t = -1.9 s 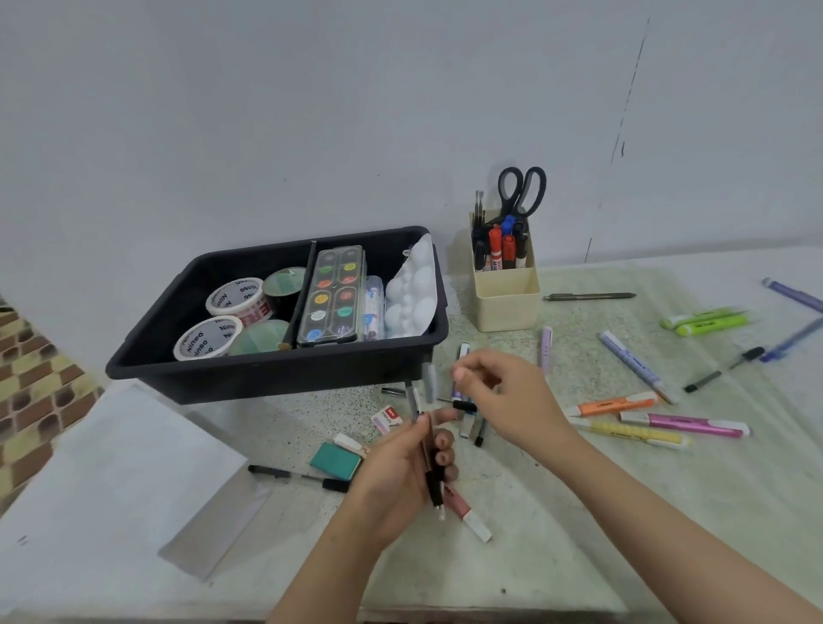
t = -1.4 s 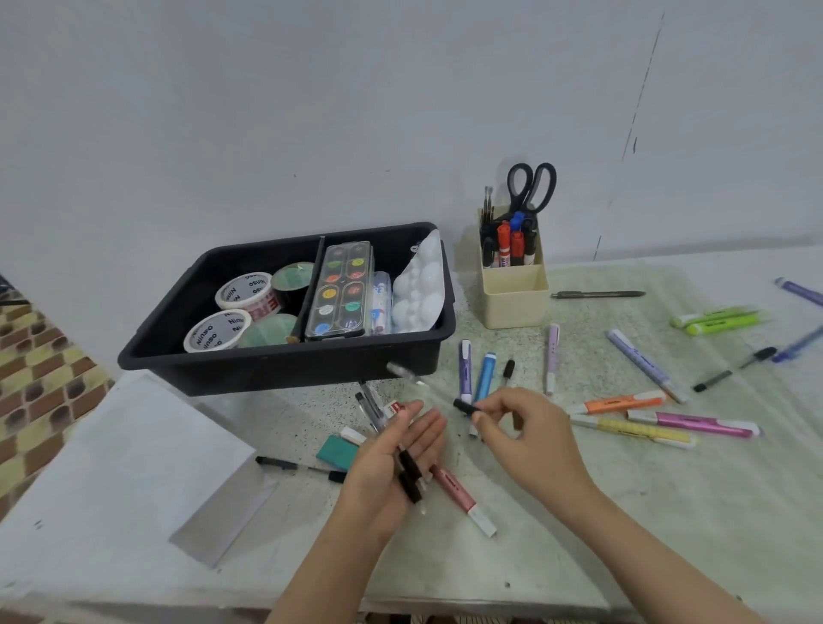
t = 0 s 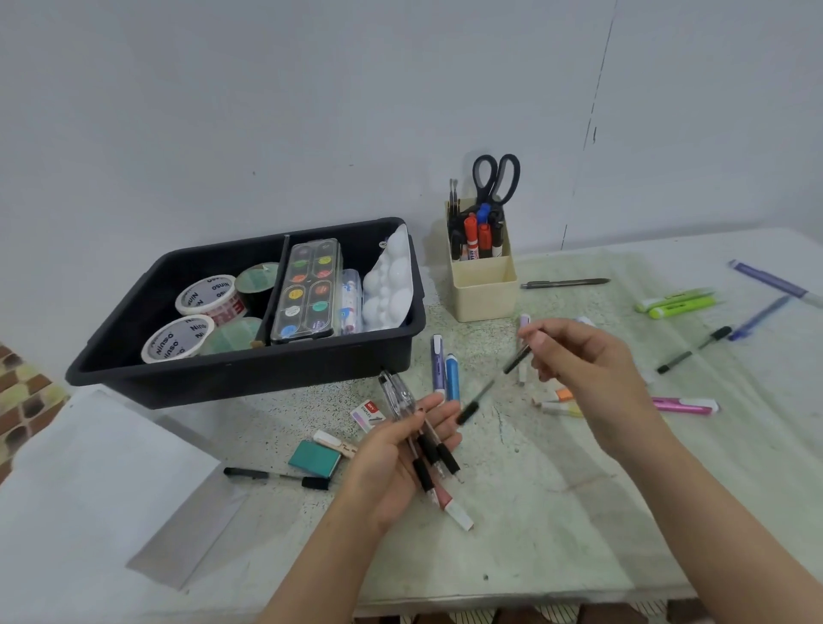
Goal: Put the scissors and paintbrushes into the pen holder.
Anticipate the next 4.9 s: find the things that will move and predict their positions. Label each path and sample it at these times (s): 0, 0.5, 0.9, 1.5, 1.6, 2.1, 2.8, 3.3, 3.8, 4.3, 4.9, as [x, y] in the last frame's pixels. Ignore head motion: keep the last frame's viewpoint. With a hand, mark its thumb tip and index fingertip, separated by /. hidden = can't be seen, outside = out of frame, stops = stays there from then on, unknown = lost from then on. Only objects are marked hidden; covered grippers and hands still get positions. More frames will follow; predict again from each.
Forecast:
bunch of black pens: [417, 435] [469, 441] [477, 446] [491, 398] [490, 381] [502, 229] [498, 256] [522, 263] [519, 259] [517, 263] [516, 266]
clear pen with black grip: [492, 383] [489, 429] [497, 440] hidden hidden hidden hidden hidden hidden hidden hidden
left hand: [424, 416]/[449, 402] [488, 429]/[519, 419] [497, 430]/[527, 423] [503, 404]/[530, 392] [501, 388]/[526, 375] [482, 297]/[467, 268] [479, 304]/[470, 262] [487, 292]/[489, 264] [504, 272]/[512, 257] [502, 277]/[506, 258] [498, 286]/[496, 242]
right hand: [527, 337]/[518, 333] [476, 365]/[476, 355] [482, 380]/[468, 357] [486, 356]/[468, 340] [489, 342]/[474, 327] [508, 204]/[493, 182] [500, 261]/[481, 251] [546, 248]/[523, 224] [526, 260]/[516, 247] [525, 267]/[513, 255] [563, 255]/[541, 246]

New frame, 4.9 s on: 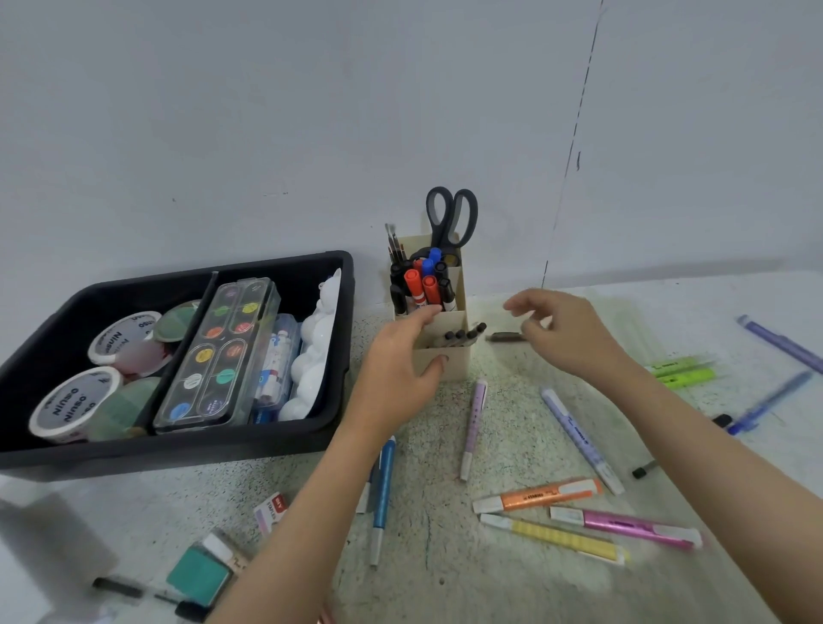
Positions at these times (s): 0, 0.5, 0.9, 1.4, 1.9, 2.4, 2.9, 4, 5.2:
dark grey pen: [509, 336] [534, 339] [539, 450] [605, 450] [629, 432] [595, 429] [530, 496] outside [333, 551]
clear pen with black grip: [682, 446] [682, 446] [682, 446] [709, 448] [652, 428] [610, 433] [552, 501] outside [342, 543]
blue ballpoint pen: [770, 403] [770, 403] [770, 403] [770, 403] [770, 403] [714, 398] [538, 473] outside [383, 543]
clear pen with black grip: [149, 596] [149, 596] [149, 596] [149, 596] [149, 596] [149, 596] [149, 596] [156, 588] [390, 520]
left hand: [442, 357]/[441, 303] [459, 418]/[478, 408] [534, 397]/[558, 390] [599, 399]/[624, 397] [620, 389]/[638, 379] [594, 393]/[602, 376] [509, 417]/[551, 423] outside [380, 516]/[388, 463]
right hand: [526, 316]/[502, 302] [563, 347]/[560, 351] [579, 444]/[578, 454] [701, 413]/[725, 439] [724, 437]/[686, 413] [724, 404]/[718, 400] [518, 408]/[527, 395] [179, 610]/[207, 590] [350, 471]/[337, 433]

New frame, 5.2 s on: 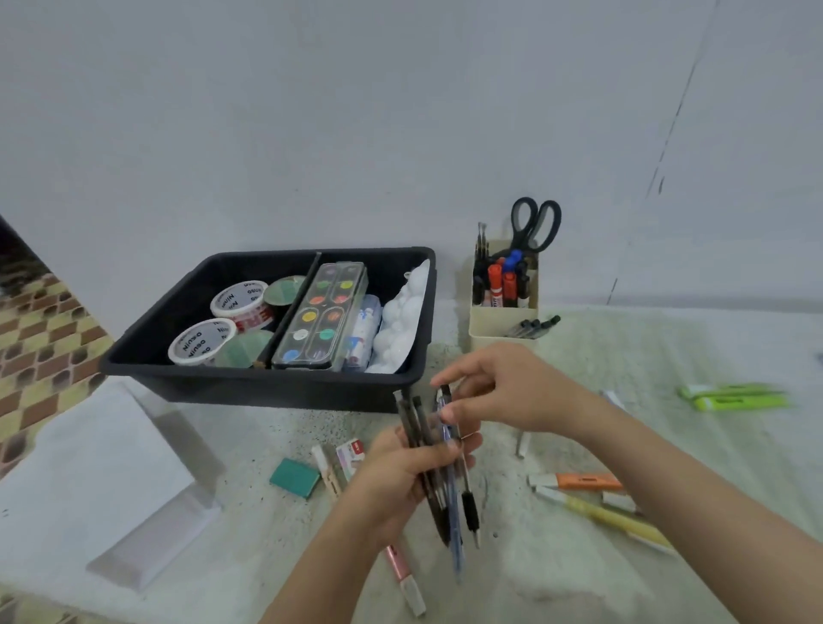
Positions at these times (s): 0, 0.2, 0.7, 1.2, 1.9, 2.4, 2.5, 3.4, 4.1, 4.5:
dark grey pen: [422, 470] [441, 459] [462, 433] [442, 302] [465, 257] [475, 280] [475, 289] [479, 286] [507, 324] hidden
clear pen with black grip: [431, 463] [451, 463] [473, 432] [451, 306] [490, 263] [501, 285] [500, 297] hidden hidden hidden
blue ballpoint pen: [451, 486] [476, 469] [502, 446] [529, 283] [513, 304] [516, 312] [518, 318] [513, 318] [513, 318] [499, 316]
clear pen with black grip: [462, 466] [489, 455] [527, 424] [544, 283] hidden hidden hidden hidden hidden hidden
left hand: [458, 454]/[464, 419] [476, 441]/[489, 413] [488, 407]/[501, 382] [451, 270]/[451, 264] [484, 257]/[491, 238] [491, 280]/[503, 259] [488, 288]/[500, 270] [483, 286]/[502, 265] [519, 346]/[526, 299] [497, 326]/[521, 309]
right hand: [438, 412]/[427, 383] [464, 399]/[451, 390] [490, 393]/[491, 383] [543, 246]/[548, 245] [507, 301]/[501, 293] [519, 308]/[515, 297] [518, 309]/[514, 298] [522, 308]/[521, 302] [531, 334]/[525, 315] [532, 334]/[525, 299]

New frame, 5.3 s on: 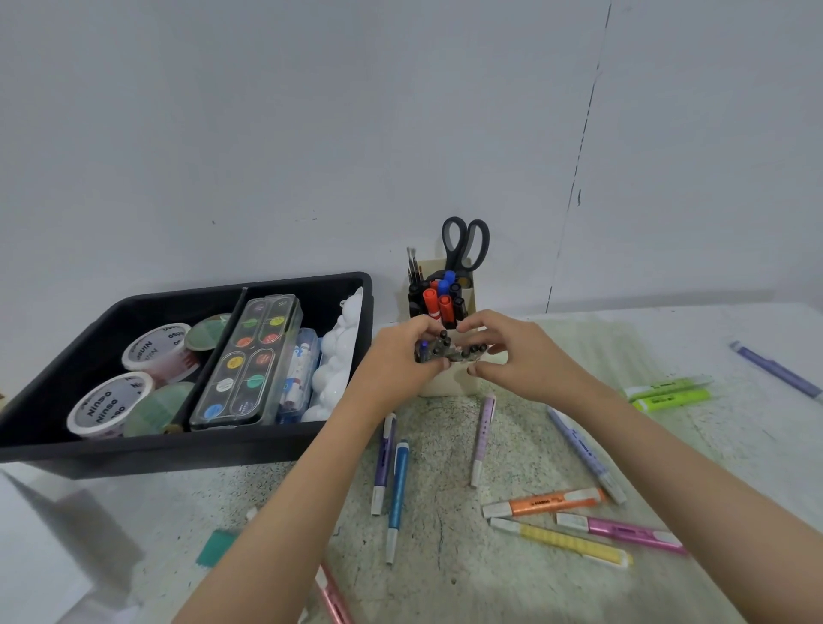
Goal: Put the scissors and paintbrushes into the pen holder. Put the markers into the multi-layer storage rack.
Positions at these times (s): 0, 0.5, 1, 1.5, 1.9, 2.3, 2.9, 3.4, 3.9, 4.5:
white multi-layer storage rack: [39, 556] [39, 556] [39, 556] [39, 556] [39, 556] [39, 556] [39, 556] [39, 556] [54, 567] [75, 562]
left hand: [448, 360]/[450, 333] [437, 353]/[464, 342] [429, 364]/[448, 332] [438, 360]/[451, 332] [442, 341]/[452, 333] [433, 353]/[422, 302] [249, 512]/[259, 479] outside outside outside
right hand: [467, 367]/[455, 331] [476, 348]/[454, 327] [474, 370]/[467, 327] [471, 354]/[454, 342] [467, 351]/[453, 344] [470, 358]/[465, 330] [402, 470]/[404, 416] [116, 584]/[109, 534] [4, 597]/[45, 504] [36, 589]/[38, 486]

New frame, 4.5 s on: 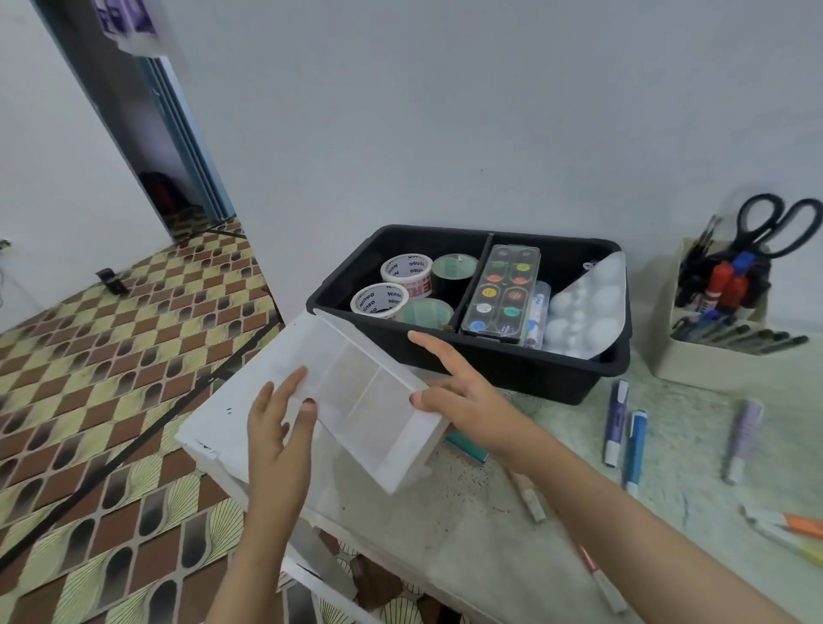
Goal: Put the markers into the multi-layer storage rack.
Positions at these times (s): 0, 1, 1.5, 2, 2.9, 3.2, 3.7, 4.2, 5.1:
white multi-layer storage rack: [366, 401] outside outside outside outside outside outside stops
orange highlighter: [797, 524] [797, 524] [797, 524] [797, 524] [797, 524] [797, 524] outside outside outside
left hand: [309, 391]/[309, 364] outside outside outside outside outside outside outside outside
right hand: [407, 396]/[403, 330] outside outside outside outside outside outside outside outside

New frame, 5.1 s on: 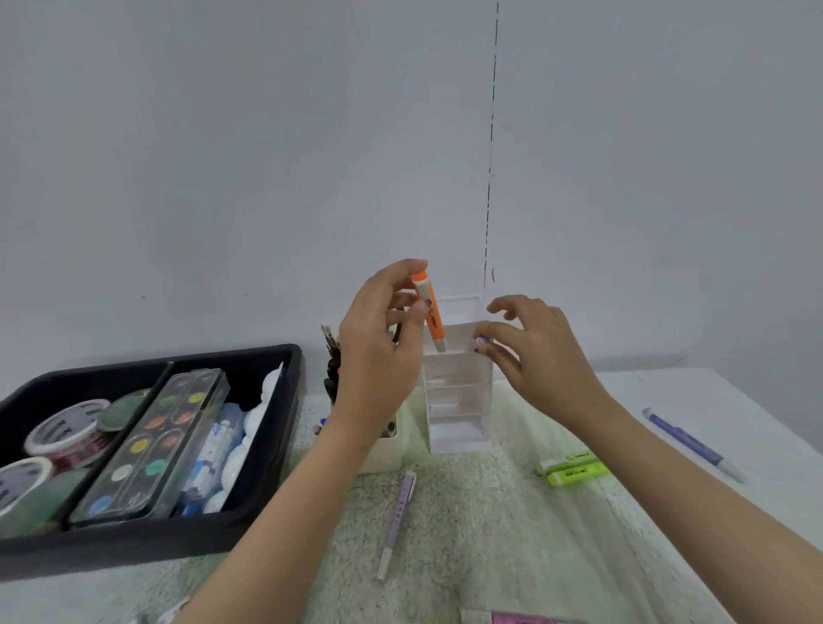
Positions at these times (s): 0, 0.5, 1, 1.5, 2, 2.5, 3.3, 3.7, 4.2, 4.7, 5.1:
orange highlighter: [430, 310] [434, 318] [439, 314] [466, 331] [473, 346] stops
magenta highlighter: [521, 619] [521, 619] [521, 619] [521, 619] [521, 619] [521, 619] [526, 607] [524, 482] [468, 322] [457, 347] [456, 347]
lilac highlighter: [397, 524] [397, 524] [397, 524] [397, 524] [397, 524] [397, 524] [411, 492] [410, 491] [401, 438] [405, 343] [423, 327]
left hand: [416, 300]/[424, 264] [426, 313]/[439, 281] [431, 327]/[444, 304] [457, 337]/[473, 319] [470, 357]/[475, 338] [466, 356]/[474, 339] [407, 495]/[418, 478] [407, 495]/[421, 458] [404, 390]/[412, 357] [396, 319]/[378, 289] [427, 326]/[423, 301]
right hand: [486, 344]/[483, 340] [494, 323]/[485, 326] [484, 343]/[481, 339] [493, 353]/[480, 339] [494, 351]/[478, 336] [494, 359]/[480, 314] outside/[576, 616] [536, 448]/[529, 442] [481, 309]/[483, 305] [452, 358]/[457, 346] [453, 358]/[449, 344]

